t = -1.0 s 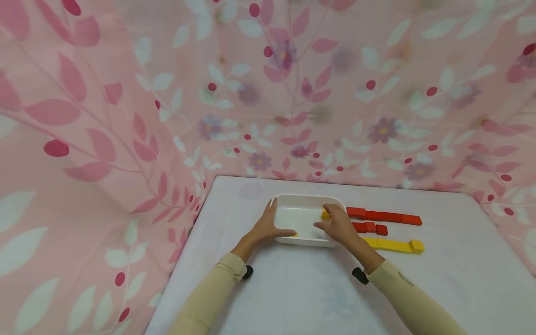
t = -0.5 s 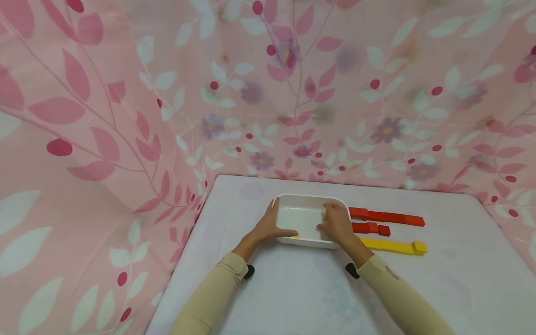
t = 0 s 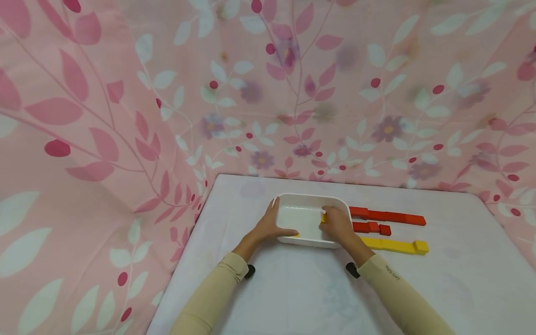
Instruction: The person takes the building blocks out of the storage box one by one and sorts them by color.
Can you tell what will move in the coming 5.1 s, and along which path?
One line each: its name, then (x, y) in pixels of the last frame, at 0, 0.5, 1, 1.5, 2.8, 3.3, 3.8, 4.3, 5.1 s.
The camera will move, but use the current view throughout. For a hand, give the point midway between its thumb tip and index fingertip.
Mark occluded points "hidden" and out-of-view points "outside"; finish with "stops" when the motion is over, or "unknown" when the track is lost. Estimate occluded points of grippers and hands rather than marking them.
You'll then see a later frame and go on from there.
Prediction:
yellow cube block: (324, 219) (323, 221) (321, 219) (320, 214) (364, 237) (361, 247) stops
right hand: (320, 219) (319, 224) (316, 222) (315, 215) (358, 238) (356, 250) (354, 253) (353, 253) (335, 226)

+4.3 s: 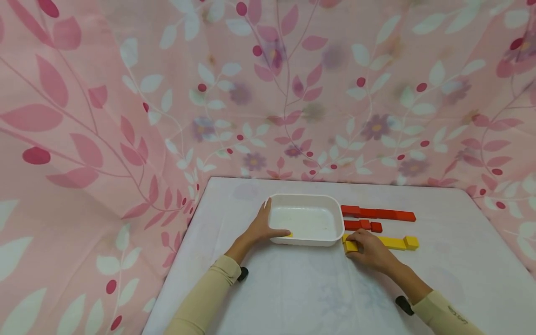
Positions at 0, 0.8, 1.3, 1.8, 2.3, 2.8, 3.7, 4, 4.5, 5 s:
yellow cube block: (289, 235) (289, 235) (289, 235) (290, 234) (290, 232) (290, 230) (299, 220) (315, 213) (338, 219) (359, 231)
right hand: (345, 251) (326, 225) (295, 230) (287, 235) (285, 236) (285, 235) (294, 223) (310, 216) (334, 222) (354, 235)

